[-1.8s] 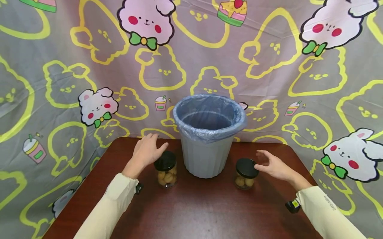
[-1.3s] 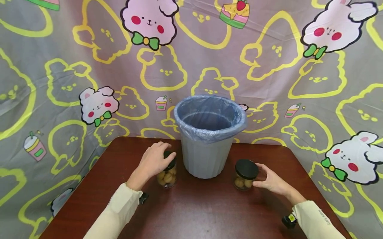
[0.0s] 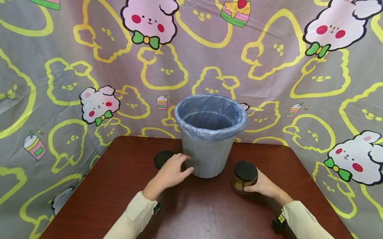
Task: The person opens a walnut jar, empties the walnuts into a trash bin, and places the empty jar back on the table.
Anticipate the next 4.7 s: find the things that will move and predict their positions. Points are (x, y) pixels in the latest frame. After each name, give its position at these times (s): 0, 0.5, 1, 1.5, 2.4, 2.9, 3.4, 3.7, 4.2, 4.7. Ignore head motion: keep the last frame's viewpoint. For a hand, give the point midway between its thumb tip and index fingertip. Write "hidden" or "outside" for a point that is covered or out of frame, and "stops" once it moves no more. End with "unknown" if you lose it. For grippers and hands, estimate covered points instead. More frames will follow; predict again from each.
clear plastic jar of walnuts: (243, 182) (239, 186) (231, 187) (226, 186) (223, 184) (223, 186) (223, 186) (223, 187) (222, 189) (220, 185)
black round jar lid: (245, 171) (239, 174) (229, 175) (219, 175) (215, 174) (215, 176) (214, 175) (214, 176) (213, 178) (212, 174)
left hand: (192, 164) (198, 167) (208, 170) (215, 173) (217, 175) (219, 178) (218, 178) (218, 178) (219, 177) (217, 173)
right hand: (244, 177) (239, 181) (231, 184) (224, 184) (220, 183) (218, 185) (218, 184) (218, 185) (217, 188) (215, 184)

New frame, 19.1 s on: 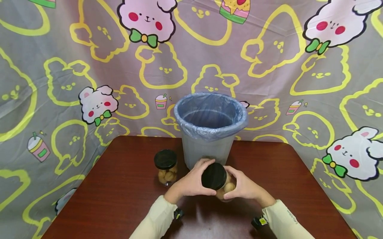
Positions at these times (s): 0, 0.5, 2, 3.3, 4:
black round jar lid: (214, 176) (213, 174) (207, 172) (148, 148) (145, 162)
left hand: (216, 177) (215, 176) (209, 173) (149, 148) (143, 162)

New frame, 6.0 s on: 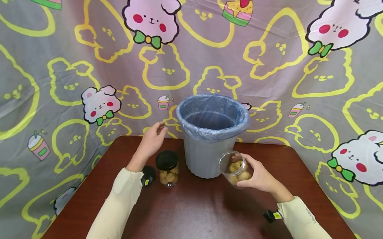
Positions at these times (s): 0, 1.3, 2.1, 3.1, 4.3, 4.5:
clear plastic jar of walnuts: (236, 169) (250, 156) (262, 139) (260, 119) (252, 106) (251, 106)
left hand: (165, 126) (180, 112) stops
right hand: (236, 170) (251, 156) (263, 137) (259, 116) (253, 106) (252, 105)

